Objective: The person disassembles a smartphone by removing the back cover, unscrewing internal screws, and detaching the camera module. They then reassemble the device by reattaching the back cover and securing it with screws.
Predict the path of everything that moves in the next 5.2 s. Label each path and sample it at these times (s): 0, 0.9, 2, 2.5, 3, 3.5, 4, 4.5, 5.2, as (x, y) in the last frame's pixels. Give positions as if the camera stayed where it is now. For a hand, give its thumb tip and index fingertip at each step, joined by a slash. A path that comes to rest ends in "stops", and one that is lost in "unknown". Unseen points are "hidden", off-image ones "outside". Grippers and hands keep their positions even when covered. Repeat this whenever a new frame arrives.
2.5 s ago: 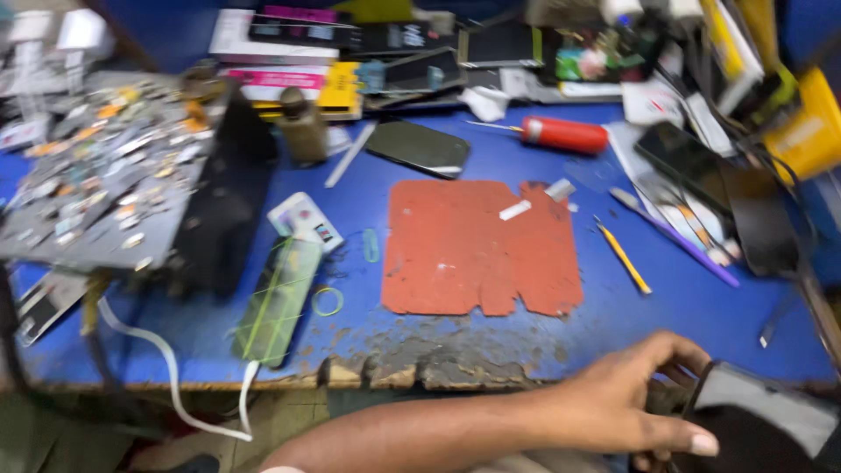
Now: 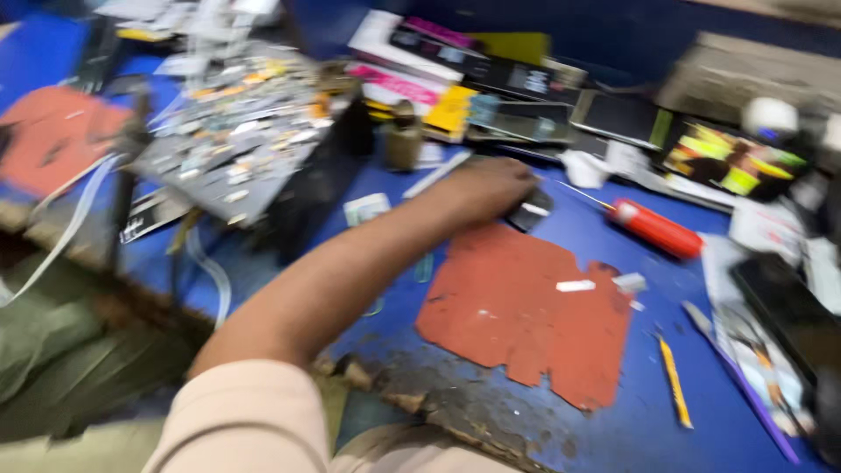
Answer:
dark blue smartphone: (518, 204) (532, 340) stops
thin metal prying blade: (574, 285) (574, 285) hidden hidden hidden (575, 342) hidden hidden (572, 341)
left hand: (536, 196)/(553, 183) (482, 329)/(492, 276) (520, 355)/(531, 317) (531, 366)/(536, 321) (532, 366)/(536, 326) (532, 367)/(537, 332) (532, 367)/(538, 327) stops

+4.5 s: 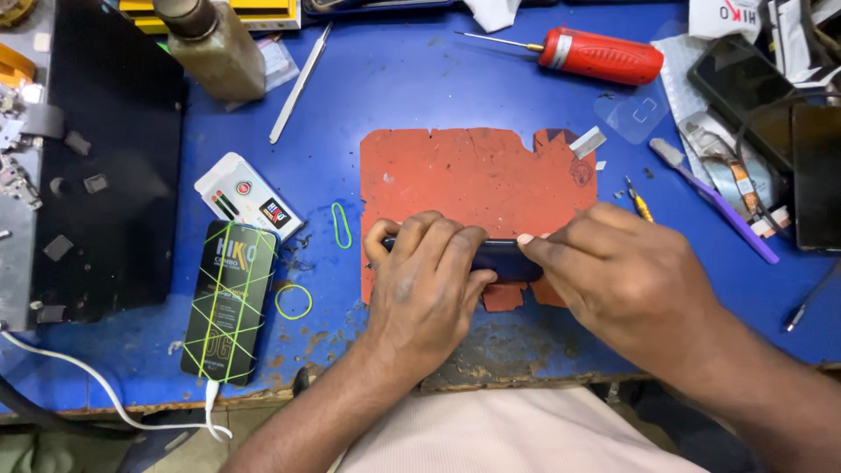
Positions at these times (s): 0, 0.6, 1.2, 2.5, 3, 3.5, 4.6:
dark blue smartphone: (481, 259) (481, 255) (486, 239) (521, 214) (527, 218) (561, 230) (505, 264)
thin metal prying blade: hidden (528, 241) (626, 210) (538, 193) (559, 204) (580, 214) (579, 265)
left hand: (491, 276)/(482, 234) (490, 275)/(481, 230) (484, 257)/(463, 231) (541, 233)/(537, 160) (538, 238)/(538, 146) (556, 258)/(563, 128) (535, 280)/(561, 255)
right hand: (547, 274)/(530, 242) (555, 246)/(530, 227) (635, 221)/(641, 200) (554, 216)/(565, 190) (561, 220)/(556, 194) (613, 226)/(594, 206) (590, 275)/(599, 263)

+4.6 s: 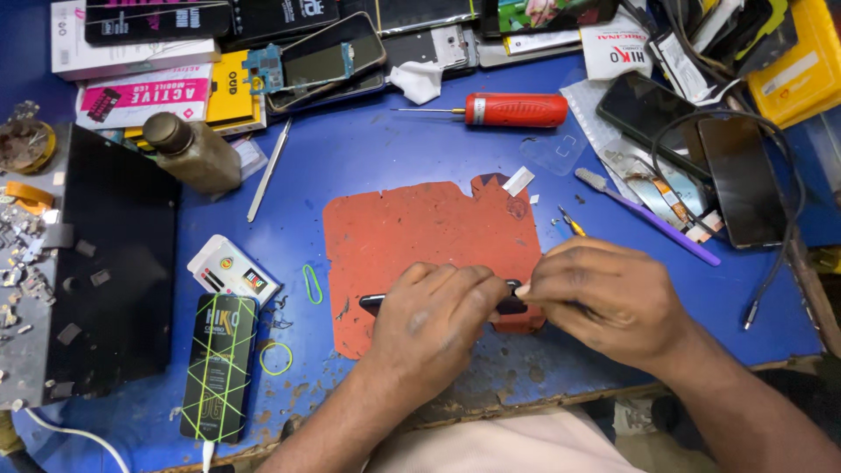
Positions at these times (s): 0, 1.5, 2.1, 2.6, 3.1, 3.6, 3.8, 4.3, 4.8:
dark blue smartphone: (453, 300) (445, 292) (460, 289) (446, 267) (463, 276) (460, 279) (459, 271) (419, 271) (404, 271)
phone back cover: hidden (516, 314) (491, 311) (453, 287) (457, 295) (452, 305) (453, 293) (432, 270) (413, 300)
thin metal prying blade: (518, 292) hidden (559, 285) stops
left hand: (485, 311)/(498, 286) (477, 317)/(480, 294) (448, 318)/(461, 283) (409, 304)/(398, 255) (419, 309)/(412, 264) (409, 314)/(408, 261) (421, 308)/(411, 261) (316, 252)/(395, 211) (322, 236)/(395, 219)
right hand: (535, 299)/(534, 288) (520, 327)/(525, 304) (493, 335)/(502, 314) (503, 306)/(500, 284) (483, 309)/(487, 281) (488, 313)/(484, 297) (482, 308)/(478, 281) (455, 280)/(454, 264) (440, 315)/(456, 306)

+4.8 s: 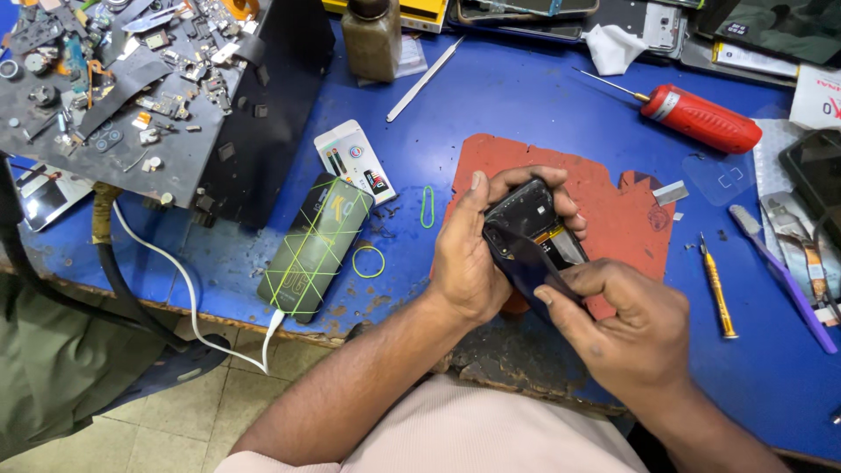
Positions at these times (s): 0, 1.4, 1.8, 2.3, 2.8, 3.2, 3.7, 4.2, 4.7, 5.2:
dark blue smartphone: (539, 236) (489, 224) (455, 229) (545, 263) (553, 270) (551, 273) (560, 269) stops
phone back cover: (528, 268) (594, 122) (561, 127) (585, 134) stops
small yellow screwdriver: (717, 288) (717, 288) (717, 288) (717, 288) (723, 290) (774, 324) (675, 318) (667, 335) (620, 322) (614, 317)
left hand: (472, 169)/(553, 182) (401, 162)/(458, 142) (373, 184)/(411, 157) (447, 220)/(466, 191) (479, 292)/(482, 230) (494, 312)/(507, 228) (547, 316)/(560, 269) (554, 262)/(557, 251) (571, 145)/(561, 132) (559, 140)/(568, 121)
right hand: (547, 294)/(570, 292) (620, 149)/(619, 127) (579, 179)/(570, 146) (558, 323)/(555, 259) (728, 314)/(749, 306) (759, 325)/(785, 323) (671, 324)/(722, 301) (659, 339)/(692, 311) (611, 336)/(645, 320) (613, 334)/(618, 320)

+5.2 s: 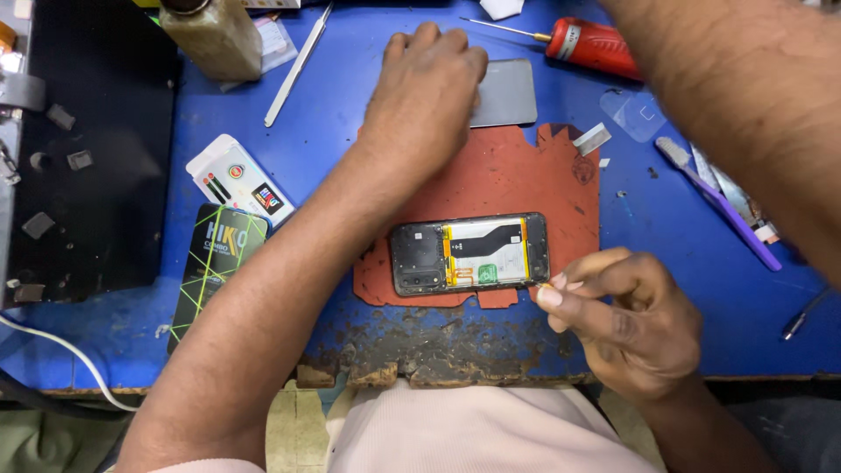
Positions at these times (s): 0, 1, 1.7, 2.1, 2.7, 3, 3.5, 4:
small yellow screwdriver: (544, 289) (550, 278) (547, 284) (580, 278) (596, 232) (558, 242) (559, 235) (558, 229)
left hand: (466, 98)/(470, 74) (448, 202)/(481, 181) (503, 278)/(516, 260) (507, 287)/(523, 264) (449, 146)/(460, 138) (453, 94)/(448, 87) (461, 88)/(462, 79) (513, 243)/(522, 222)
right hand: (550, 304)/(546, 295) (570, 287)/(561, 276) (562, 287)/(562, 271) (584, 275)/(609, 247) (588, 227)/(611, 195) (552, 252)/(566, 229) (589, 238)/(569, 222) (586, 227)/(578, 210)

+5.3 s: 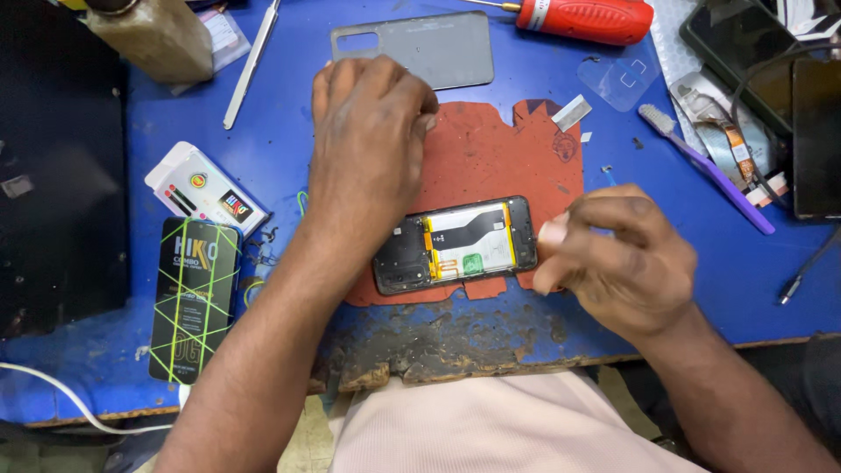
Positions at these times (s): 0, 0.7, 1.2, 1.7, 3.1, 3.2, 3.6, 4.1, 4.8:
small yellow screwdriver: (544, 243) (541, 237) (551, 231) (553, 235) (529, 223) (525, 216) (525, 219) (532, 221) (556, 184)
left hand: (429, 119)/(428, 111) (438, 110)/(441, 95) (493, 250)/(512, 218) (491, 253)/(511, 217) (414, 49)/(411, 38) (425, 81)/(427, 64) (491, 232)/(498, 199) (491, 238)/(497, 199) (428, 106)/(435, 92)
right hand: (536, 252)/(554, 227) (557, 232)/(553, 221) (571, 231)/(560, 208) (568, 235)/(567, 207) (562, 221)/(533, 209) (563, 221)/(535, 206) (555, 216)/(538, 205) (532, 225)/(537, 197) (545, 181)/(558, 142)

